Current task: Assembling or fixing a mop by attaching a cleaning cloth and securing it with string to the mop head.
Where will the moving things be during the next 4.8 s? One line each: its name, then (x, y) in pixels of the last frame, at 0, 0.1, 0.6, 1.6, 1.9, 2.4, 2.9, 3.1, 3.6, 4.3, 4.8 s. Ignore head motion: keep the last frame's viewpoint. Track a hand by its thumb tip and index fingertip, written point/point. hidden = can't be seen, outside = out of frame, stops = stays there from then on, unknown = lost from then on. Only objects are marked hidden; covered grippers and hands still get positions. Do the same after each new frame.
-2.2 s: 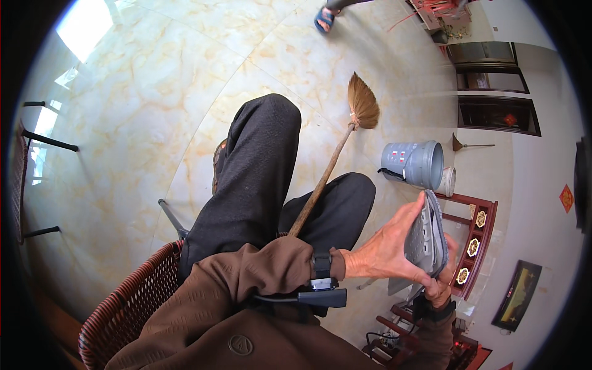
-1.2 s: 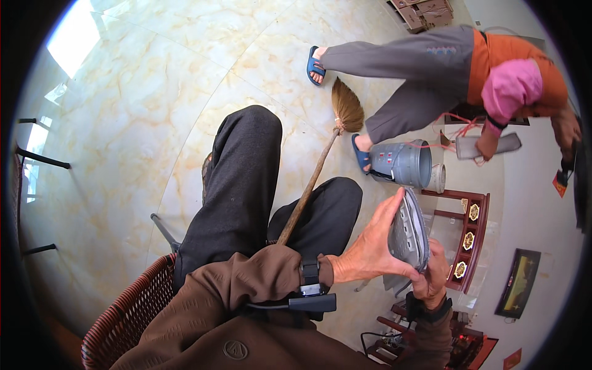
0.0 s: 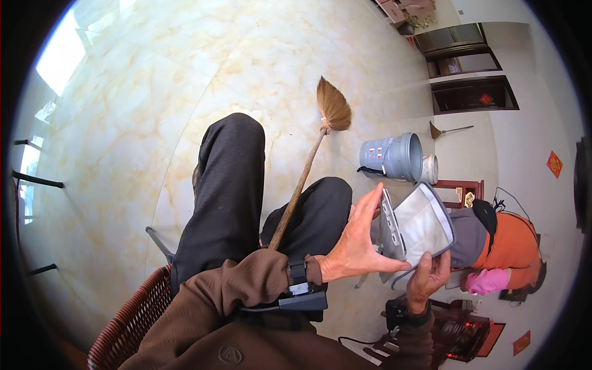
gray microfiber mop cloth: (424, 225) (426, 226) (422, 252) (423, 236) (420, 232) (417, 232) (414, 227) (413, 225) (411, 218) stops
flat mop with gray plastic head and metal handle: (389, 229) (390, 230) (373, 224) (390, 235) (390, 232) (389, 231) (388, 227) (388, 226) (389, 223) stops
left hand: (403, 265)/(379, 183) (402, 266)/(380, 183) (385, 256)/(365, 171) (397, 279)/(386, 184) (397, 278)/(384, 184) (398, 271)/(381, 180) (400, 266)/(379, 178) (401, 264)/(377, 179) (402, 262)/(376, 176) (404, 255)/(373, 173) (404, 255)/(373, 171)
right hand: (429, 253)/(439, 233) (432, 252)/(440, 233) (451, 263)/(454, 254) (433, 214)/(427, 194) (438, 220)/(431, 198) (439, 232)/(433, 210) (437, 236)/(432, 212) (434, 237)/(429, 213) (430, 244)/(424, 222) (422, 240)/(419, 222) (419, 240)/(417, 230)

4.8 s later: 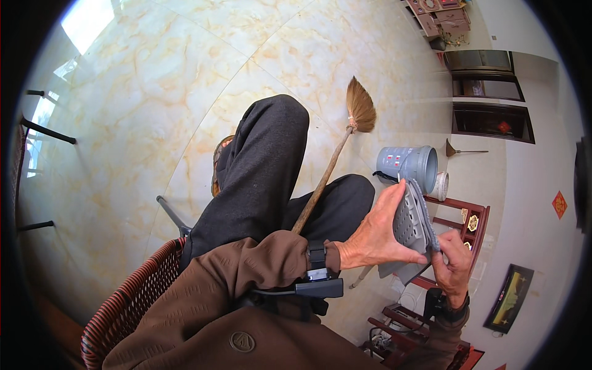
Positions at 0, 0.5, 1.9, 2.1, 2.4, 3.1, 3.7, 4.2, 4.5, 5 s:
gray microfiber mop cloth: (428, 223) (427, 222) (421, 215) (419, 213) (419, 215) (414, 217) (412, 216) (414, 214) (409, 212) (399, 210)
flat mop with gray plastic head and metal handle: (410, 227) (410, 226) (405, 228) (405, 228) (406, 230) (401, 226) (403, 221) (401, 218) (398, 215) (385, 223)
left hand: (416, 261)/(402, 178) (418, 259)/(401, 177) (414, 256)/(417, 186) (414, 254)/(418, 184) (412, 252)/(416, 180) (410, 252)/(409, 178) (409, 245)/(403, 165) (409, 245)/(407, 167) (404, 234)/(398, 161) (396, 219)/(368, 152)
right hand: (432, 248)/(432, 240) (431, 250)/(432, 242) (427, 246)/(435, 234) (430, 244)/(435, 237) (430, 247)/(434, 240) (419, 246)/(426, 238) (409, 244)/(417, 224) (414, 252)/(421, 228) (419, 256)/(432, 240) (375, 236)/(391, 233)

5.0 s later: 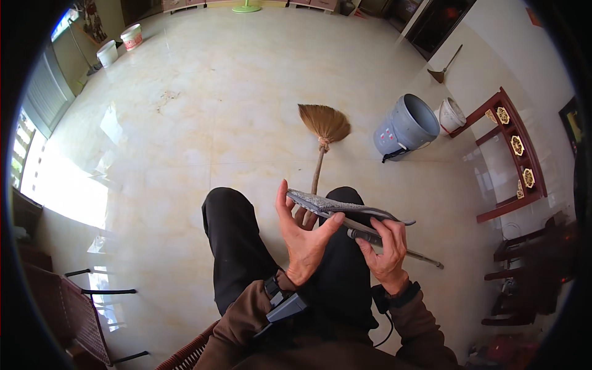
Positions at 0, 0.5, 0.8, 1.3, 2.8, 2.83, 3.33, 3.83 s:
gray microfiber mop cloth: (347, 205) (355, 220) (352, 241) (348, 246) (350, 257) (350, 257) (349, 257) (337, 255)
flat mop with gray plastic head and metal handle: (350, 224) (347, 236) (342, 260) (339, 269) (339, 281) (339, 281) (337, 280) (329, 280)
left hand: (343, 218)/(285, 184) (297, 241)/(285, 217) (299, 263)/(296, 245) (298, 263)/(298, 254) (287, 288)/(295, 273) (288, 287)/(295, 273) (284, 290)/(295, 277) (263, 296)/(271, 283)
right hand: (360, 238)/(372, 224) (360, 239)/(367, 232) (354, 261)/(362, 252) (350, 269)/(359, 261) (347, 282)/(354, 273) (347, 282)/(354, 273) (343, 283)/(352, 276) (346, 276)/(353, 270)

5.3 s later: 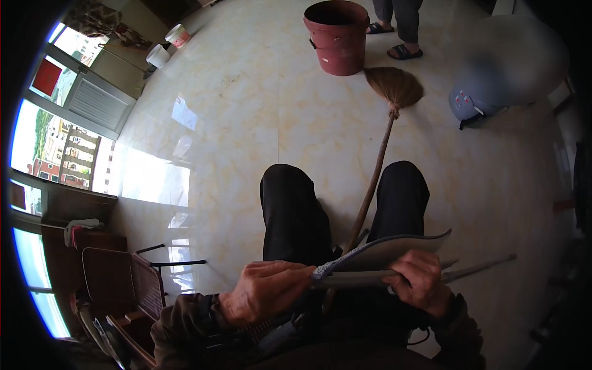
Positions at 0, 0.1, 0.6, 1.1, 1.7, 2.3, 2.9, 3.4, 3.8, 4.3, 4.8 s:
gray microfiber mop cloth: (383, 251) (381, 251) (385, 255) (365, 215) (343, 219) (352, 223) (306, 215) (304, 214) (310, 221) (314, 206) (331, 215)
flat mop with gray plastic head and metal handle: (367, 278) (366, 279) (367, 282) (333, 243) (336, 249) (367, 191) (332, 184) (331, 184) (474, 286) (289, 240) (300, 247)
left hand: (305, 283)/(313, 269) (304, 282)/(313, 270) (313, 302)/(291, 241) (282, 221)/(257, 166) (265, 243)/(270, 165) (264, 245)/(285, 159) (210, 218)/(263, 141) (204, 208)/(252, 139) (205, 209)/(249, 142) (210, 211)/(252, 160) (222, 216)/(266, 158)
right hand: (383, 278)/(395, 270) (382, 277)/(392, 271) (375, 283)/(387, 274) (342, 252)/(351, 238) (425, 240)/(425, 233) (422, 250)/(423, 248) (382, 265)/(391, 254) (390, 267)/(394, 267) (410, 277)/(410, 267) (409, 259)/(401, 241) (447, 269)/(438, 224)

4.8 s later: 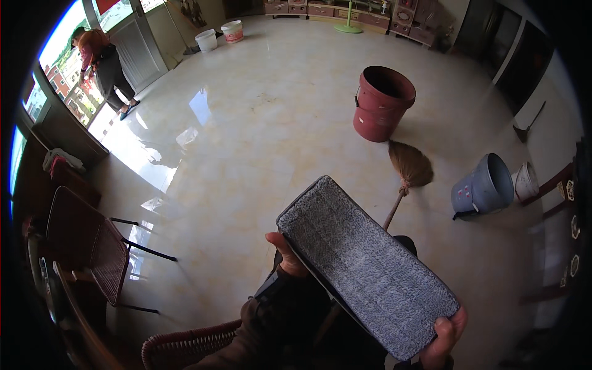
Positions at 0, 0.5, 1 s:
gray microfiber mop cloth: (368, 268) (388, 257) (371, 268)
flat mop with gray plastic head and metal handle: (326, 287) (336, 280) (333, 282)
left hand: (261, 237)/(317, 200) (278, 220)/(321, 194) (325, 232)/(322, 211)
right hand: (440, 324)/(439, 293) (460, 308)/(455, 285) (412, 324)/(419, 304)

